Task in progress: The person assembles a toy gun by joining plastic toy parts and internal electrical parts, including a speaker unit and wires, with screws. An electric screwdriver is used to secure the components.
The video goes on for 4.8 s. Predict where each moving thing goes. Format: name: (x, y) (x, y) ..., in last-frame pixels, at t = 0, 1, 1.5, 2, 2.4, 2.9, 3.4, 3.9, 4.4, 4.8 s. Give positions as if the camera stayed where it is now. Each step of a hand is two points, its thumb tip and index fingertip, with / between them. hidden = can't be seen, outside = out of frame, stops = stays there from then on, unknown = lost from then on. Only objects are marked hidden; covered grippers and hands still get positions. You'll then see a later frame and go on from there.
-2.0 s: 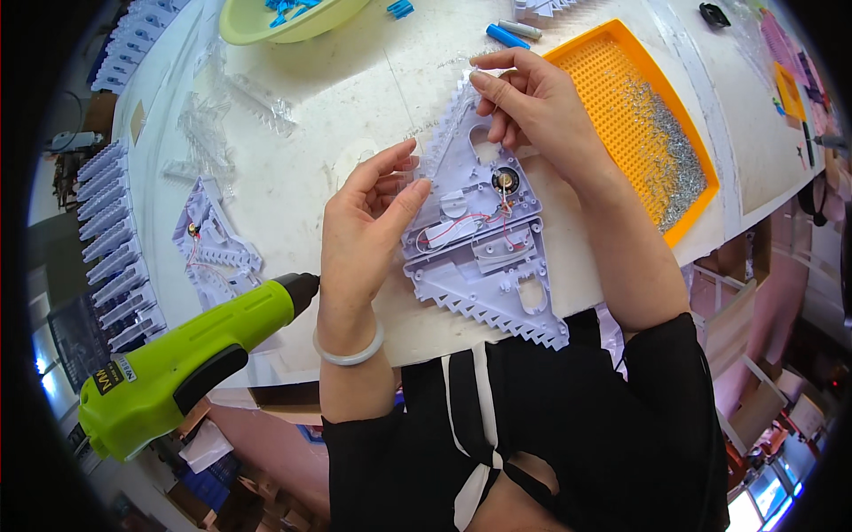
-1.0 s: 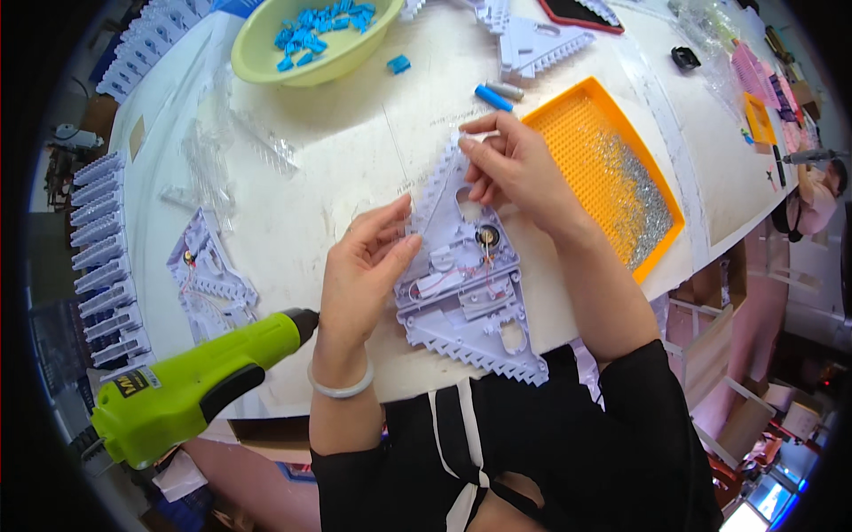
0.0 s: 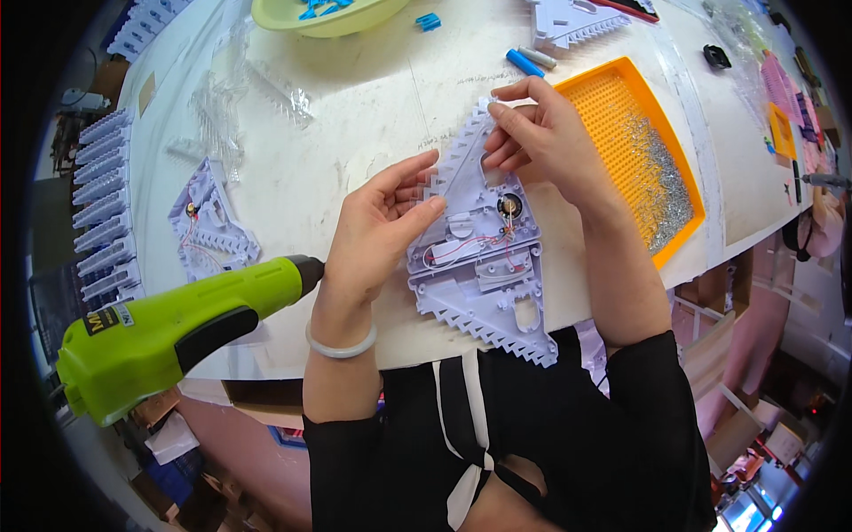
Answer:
lavender toy gun shell half with speaker and wires: (477, 202) (460, 216) (462, 222) (462, 217) (460, 220) (462, 219) (464, 225) (468, 219) (463, 220) (460, 226)
clear serrated plastic insert: (450, 164) (437, 172) (435, 197) (432, 191) (432, 194) (438, 186) (433, 191) (439, 179) (431, 194) (429, 207)
left hand: (442, 209)/(434, 159) (457, 183)/(436, 144) (456, 177)/(449, 148) (454, 160)/(452, 140) (453, 161)/(456, 144) (436, 161)/(423, 134) (424, 226)/(411, 191) (435, 198)/(421, 172) (440, 141)/(459, 141) (457, 163)/(454, 148)
right hand: (493, 105)/(491, 102) (482, 115)/(479, 111) (484, 123)/(483, 123) (485, 114)/(482, 114) (487, 118)/(489, 120) (480, 120)/(480, 115) (478, 125)/(477, 125) (479, 121)/(479, 119) (486, 128)/(483, 116) (486, 132)/(484, 123)

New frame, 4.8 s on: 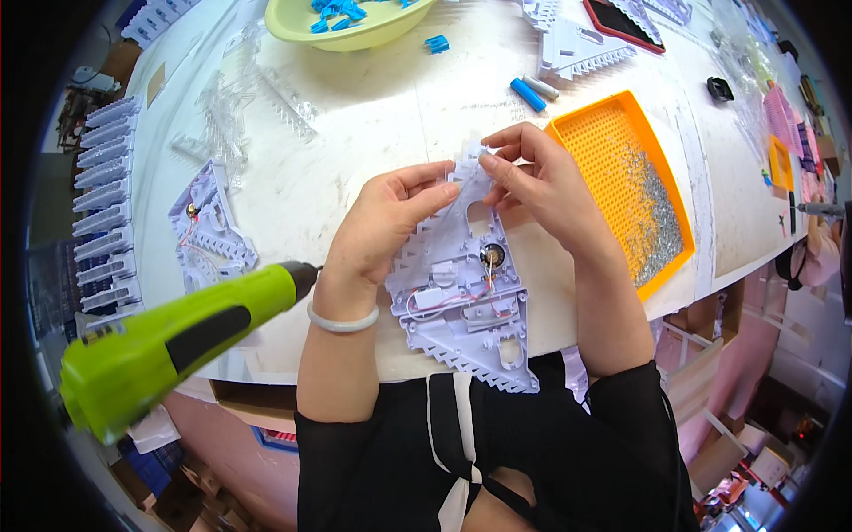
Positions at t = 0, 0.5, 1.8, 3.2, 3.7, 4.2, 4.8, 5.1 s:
clear serrated plastic insert: (426, 230) (426, 235) (435, 223) (432, 217) (437, 199) (440, 210) stops
left hand: (457, 190)/(455, 173) (457, 207)/(454, 180) (411, 285)/(396, 246) (412, 284)/(398, 235) (411, 279)/(393, 217) (437, 258)/(424, 203) (447, 242)/(442, 202) (450, 240)/(444, 204)

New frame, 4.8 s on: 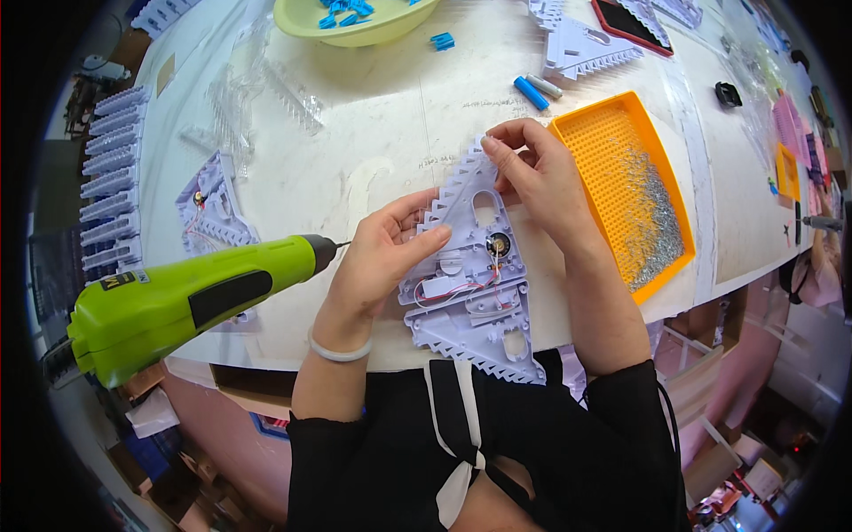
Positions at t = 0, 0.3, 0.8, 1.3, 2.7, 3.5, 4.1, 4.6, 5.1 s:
lavender toy gun shell half with speaker and wires: (466, 239) (465, 243) (460, 248) (463, 247) (466, 241) (444, 233) (448, 236) (447, 240) (454, 240)
clear serrated plastic insert: (441, 203) (441, 208) (433, 226) (438, 225) hidden hidden hidden hidden hidden
left hand: (446, 234)/(444, 195) (449, 232)/(446, 197) (435, 191)/(459, 186) (450, 190)/(468, 179) (461, 211)/(468, 176) (435, 182)/(440, 162) (442, 182)/(449, 168) (443, 182)/(445, 167) (451, 189)/(449, 152)
right hand: (484, 149)/(488, 145) (488, 148)/(492, 146) (492, 154)/(495, 145) (495, 159)/(502, 141) (493, 160)/(489, 158) (467, 147)/(470, 141) (463, 149)/(468, 142) (464, 151)/(469, 143) (465, 153)/(468, 149)

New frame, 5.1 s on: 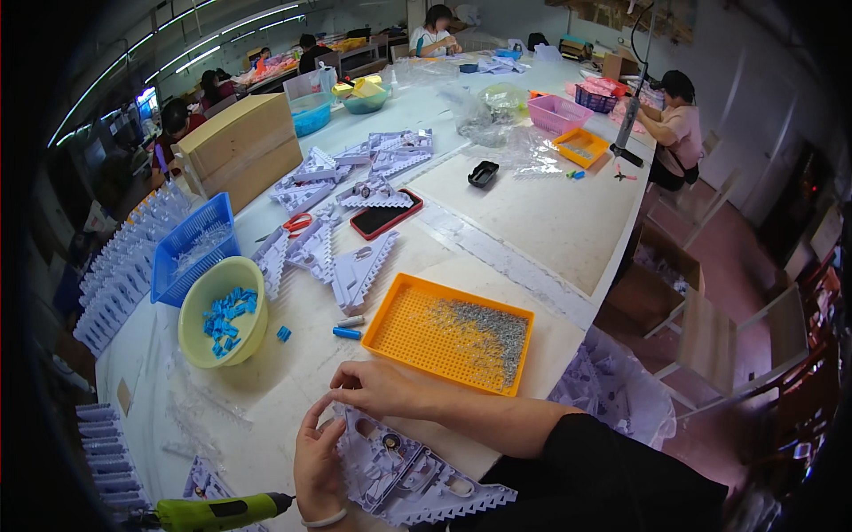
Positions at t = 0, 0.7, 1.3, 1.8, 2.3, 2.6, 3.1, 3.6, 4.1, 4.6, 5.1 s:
left hand: (342, 422)/(332, 400) (338, 420)/(339, 411) (322, 417)/(326, 411) (326, 415)/(334, 410) (336, 416)/(342, 410) (336, 417)/(346, 414) (329, 408)/(351, 413) (325, 405)/(350, 408) (332, 414)/(356, 417) (336, 418)/(354, 416) (349, 419)/(361, 419)
right hand: (334, 396)/(339, 392) (332, 402)/(337, 394) (328, 409)/(328, 396) (333, 406)/(332, 394) (341, 405)/(340, 394) (343, 403)/(340, 384) (343, 402)/(345, 395) (340, 402)/(343, 393) (347, 410)/(348, 399) stops

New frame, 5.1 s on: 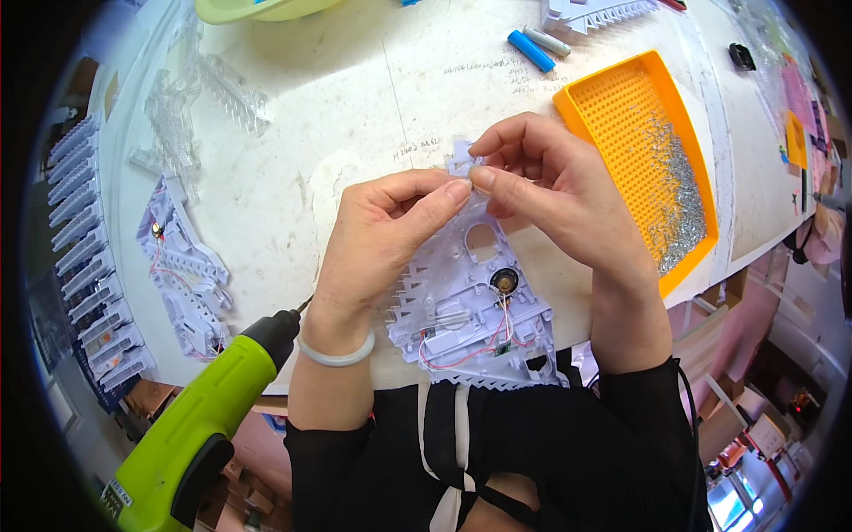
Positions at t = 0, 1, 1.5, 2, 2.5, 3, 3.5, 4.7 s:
lavender toy gun shell half with speaker and wires: (461, 275) (453, 266) (452, 269) (464, 258) (465, 273) (467, 271) (468, 284) (451, 274)
clear serrated plastic insert: (426, 258) (418, 244) (418, 240) (431, 226) (442, 247) (450, 248) (449, 249) (425, 272)
left hand: (458, 187)/(468, 190) (445, 172)/(424, 179) (380, 230)/(380, 221) (440, 294)/(413, 212) (456, 294)/(431, 212) (454, 293)/(442, 216) (470, 260)/(451, 188) (470, 227)/(464, 190)
right hand: (478, 175)/(478, 155) (460, 161)/(459, 146) (466, 157)/(466, 143) (503, 133)/(499, 115) (518, 190)/(514, 157) (516, 200)/(513, 160) (507, 197)/(504, 158) (492, 197)/(486, 144)

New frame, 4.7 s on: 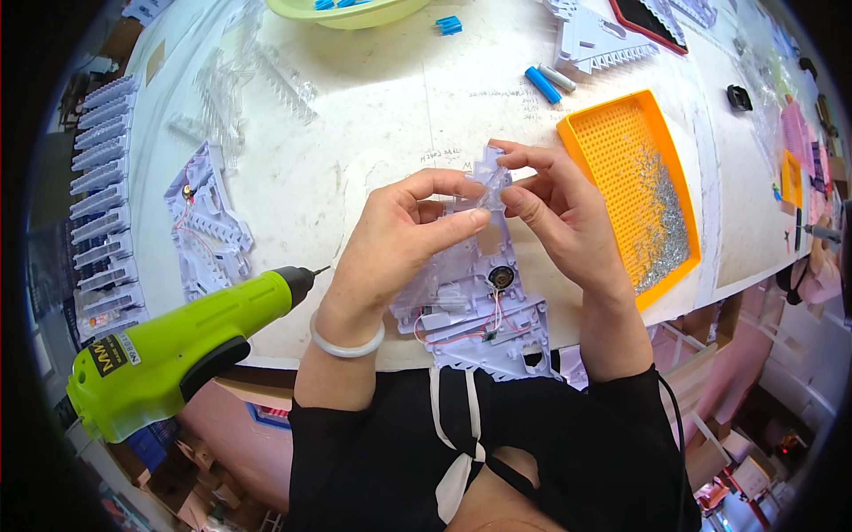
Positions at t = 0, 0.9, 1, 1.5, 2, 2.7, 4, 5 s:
lavender toy gun shell half with speaker and wires: (462, 259) (458, 266) (458, 267) (459, 271) (462, 278) (461, 285) (475, 239) (474, 240)
clear serrated plastic insert: (441, 255) (436, 264) (435, 265) (433, 264) (436, 266) (433, 276) (452, 207) (452, 214)
left hand: (482, 220)/(480, 192) (476, 228)/(483, 206) (475, 229)/(484, 208) (472, 226)/(477, 206) (474, 222)/(476, 206) (463, 247)/(470, 216) (443, 243)/(436, 188) (451, 280)/(451, 255)
right hand: (503, 197)/(502, 156) (501, 220)/(499, 169) (502, 221)/(497, 170) (493, 216)/(489, 166) (492, 221)/(486, 173) (490, 228)/(483, 184) (526, 177)/(544, 140) (484, 271)/(487, 252)

